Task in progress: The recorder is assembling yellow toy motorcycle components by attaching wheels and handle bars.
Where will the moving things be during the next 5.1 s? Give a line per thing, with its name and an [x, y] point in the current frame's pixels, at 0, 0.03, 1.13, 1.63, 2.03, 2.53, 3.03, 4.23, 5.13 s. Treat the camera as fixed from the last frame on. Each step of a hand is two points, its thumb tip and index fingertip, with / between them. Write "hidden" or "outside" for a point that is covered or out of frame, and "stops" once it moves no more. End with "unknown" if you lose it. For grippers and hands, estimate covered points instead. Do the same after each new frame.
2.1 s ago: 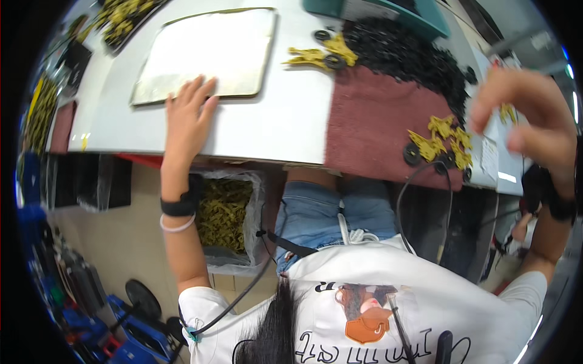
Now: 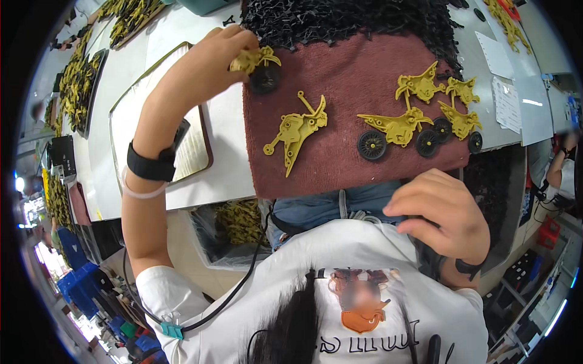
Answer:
yellow motorcycle half with wheels: [252, 62] [254, 63] [273, 94] [273, 94] [273, 94] [273, 94] [279, 108] [295, 120] [295, 120]
yellow motorcycle shell half: [298, 130] [298, 130] [298, 130] [298, 130] [298, 130] [298, 130] [307, 171] [332, 95] [347, 83]
black toy handlebar: hidden hidden hidden [424, 23] [475, 33] [347, 154] hidden [315, 85] [292, 96]
small black kickstand: hidden hidden hidden [242, 152] [259, 141] [251, 133] [269, 143] hidden hidden
left hand: [241, 71]/[251, 45] [242, 76]/[251, 50] [244, 57]/[239, 53] [248, 152]/[249, 147] [257, 142]/[261, 137] [250, 131]/[245, 130] [261, 149]/[258, 140] [293, 155]/[287, 161] [299, 157]/[280, 169]
right hand: [403, 228]/[399, 208] [404, 231]/[400, 212] [437, 35]/[433, 23] [418, 29]/[418, 20] [473, 24]/[463, 13] [365, 151]/[345, 137] [337, 194]/[328, 183] [314, 96]/[309, 84] [334, 74]/[321, 58]

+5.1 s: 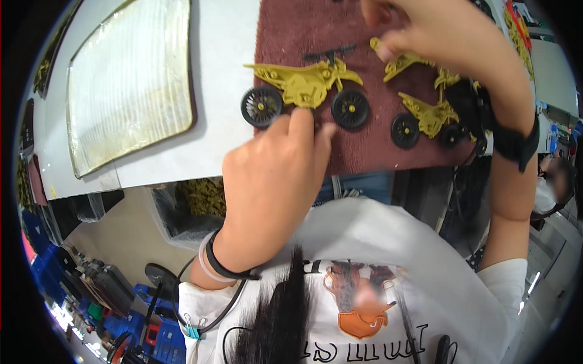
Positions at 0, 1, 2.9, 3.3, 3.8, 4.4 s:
yellow motorcycle half with wheels: [304, 85] [304, 85] [332, 110] [333, 105] [336, 136] [342, 131]
yellow motorcycle shell half: [405, 62] [392, 102] [321, 102] [320, 99] [326, 145] [343, 151]
black toy handlebar: [329, 54] hidden [340, 67] [340, 65] [374, 135] [362, 109]
left hand: [321, 132]/[296, 144] [353, 140]/[348, 71] [289, 130]/[295, 81] [295, 130]/[293, 85] [313, 164]/[295, 118] [328, 185]/[311, 145]
right hand: [392, 46]/[383, 24] [431, 121]/[436, 37] [356, 105]/[358, 83] [356, 103]/[364, 89] [348, 167]/[354, 110] [355, 161]/[357, 119]

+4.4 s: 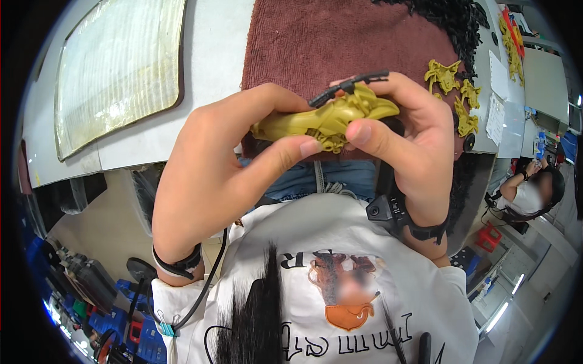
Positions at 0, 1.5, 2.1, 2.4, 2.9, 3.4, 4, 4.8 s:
yellow motorcycle half with wheels: [326, 116] [394, 145] [388, 173] [382, 165] [383, 164] [381, 124] [138, 75] [140, 85]
yellow motorcycle half with wheels: [431, 104] [431, 104] [431, 104] [431, 104] [431, 104] [431, 104] [431, 104] [394, 108]
yellow motorcycle shell half: [328, 126] [386, 159] [380, 181] [372, 176] [376, 174] [382, 135] [136, 77] [140, 85]
black toy handlebar: [349, 86] hidden hidden hidden hidden hidden [161, 40] [144, 56]
small black kickstand: hidden [326, 153] [327, 173] [318, 163] [331, 168] [310, 146] [137, 108] [135, 117]
left hand: [313, 161]/[295, 120] [328, 156]/[330, 129] [336, 169]/[340, 147] [330, 171]/[324, 142] [332, 167]/[334, 142] [316, 178]/[301, 80] [114, 76]/[102, 65] [124, 86]/[132, 51]
right hand: [341, 134]/[343, 95] [346, 166]/[361, 112] [334, 192]/[359, 138] [326, 185]/[350, 130] [331, 176]/[355, 139] [334, 179]/[367, 67] [388, 148]/[414, 77] [391, 129]/[392, 110]

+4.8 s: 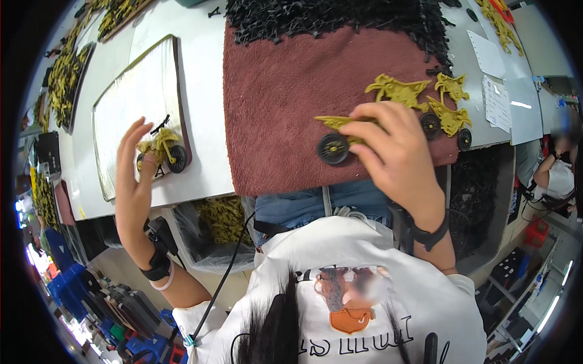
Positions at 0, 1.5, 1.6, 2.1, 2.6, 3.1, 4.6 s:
yellow motorcycle half with wheels: [357, 129] [331, 129] stops
yellow motorcycle shell half: [399, 91] [381, 99] [381, 99] [366, 88] [380, 80] [380, 80] [397, 106]
black toy handlebar: hidden hidden [439, 23] [368, 121] [373, 119] [343, 135] [321, 120]
small black kickstand: hidden [279, 151] [283, 162] [278, 174] [333, 176] [304, 167] [309, 162]
left hand: [149, 149]/[149, 124] [278, 154]/[283, 150] [282, 163]/[281, 166] [277, 177]/[272, 177] [329, 185]/[320, 181] [306, 176]/[289, 189] [317, 170]/[297, 181]
right hand: [360, 149]/[353, 131] [437, 16]/[440, 16] [436, 36]/[434, 31] [368, 126]/[370, 116] [383, 124]/[380, 115] [347, 143]/[349, 133] [359, 115]/[364, 83]

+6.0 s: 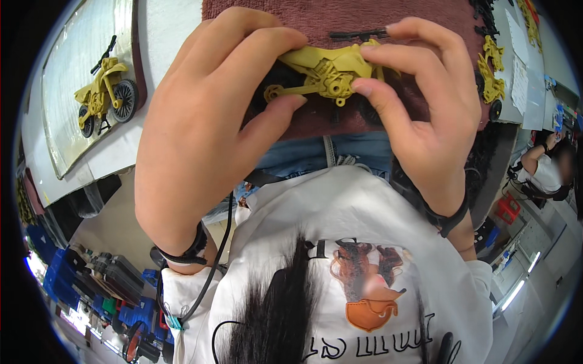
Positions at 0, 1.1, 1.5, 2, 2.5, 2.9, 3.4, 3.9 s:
yellow motorcycle half with wheels: [326, 73] [332, 84] [335, 111] [345, 93] [341, 104] [123, 18] [58, 120] [100, 45]
yellow motorcycle shell half: [330, 69] [335, 105] [340, 130] [348, 114] [340, 123] [107, 42] [56, 124] [98, 48]
black toy handlebar: [358, 35] [411, 82] [422, 125] [428, 80] [423, 83] hidden [48, 104] [111, 10]
small black kickstand: hidden hidden hidden hidden hidden [177, 53] [75, 136] [106, 69]
left hand: [285, 99]/[313, 42] [319, 137]/[277, 55] [348, 165]/[288, 74] [335, 136]/[316, 64] [314, 115]/[313, 76] [121, 87]/[120, 33] [53, 130]/[52, 111] [96, 46]/[102, 25]
right hand: [370, 83]/[376, 53] [370, 138]/[384, 58] [371, 173]/[394, 78] [394, 147]/[395, 66] [409, 158]/[400, 77] [406, 129]/[419, 21] [446, 70]/[429, 43] [416, 94]/[414, 76]

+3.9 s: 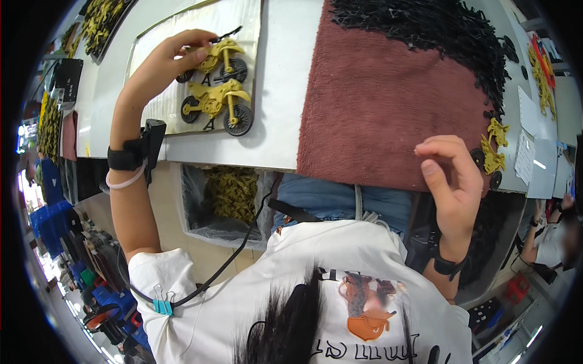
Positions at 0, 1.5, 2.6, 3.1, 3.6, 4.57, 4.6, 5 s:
yellow motorcycle half with wheels: [492, 159] [492, 159] [492, 159] [492, 159] [405, 136] [398, 137] stops
black toy handlebar: hidden hidden hidden hidden [450, 141] [436, 115] [433, 113] [412, 115]
small black kickstand: hidden [375, 33] [352, 82] [347, 116] [381, 168] hidden hidden hidden
left hand: [205, 56]/[211, 41] [382, 39]/[363, 32] [346, 90]/[359, 81] [346, 119]/[336, 132] [387, 173]/[371, 172] [404, 163]/[388, 171] stops
right hand: [424, 162]/[424, 150] [519, 100]/[517, 91] [500, 57]/[497, 47] [529, 55]/[529, 53] [447, 153]/[448, 138] [439, 128]/[437, 112] [436, 128]/[433, 111] [422, 122]/[420, 111]

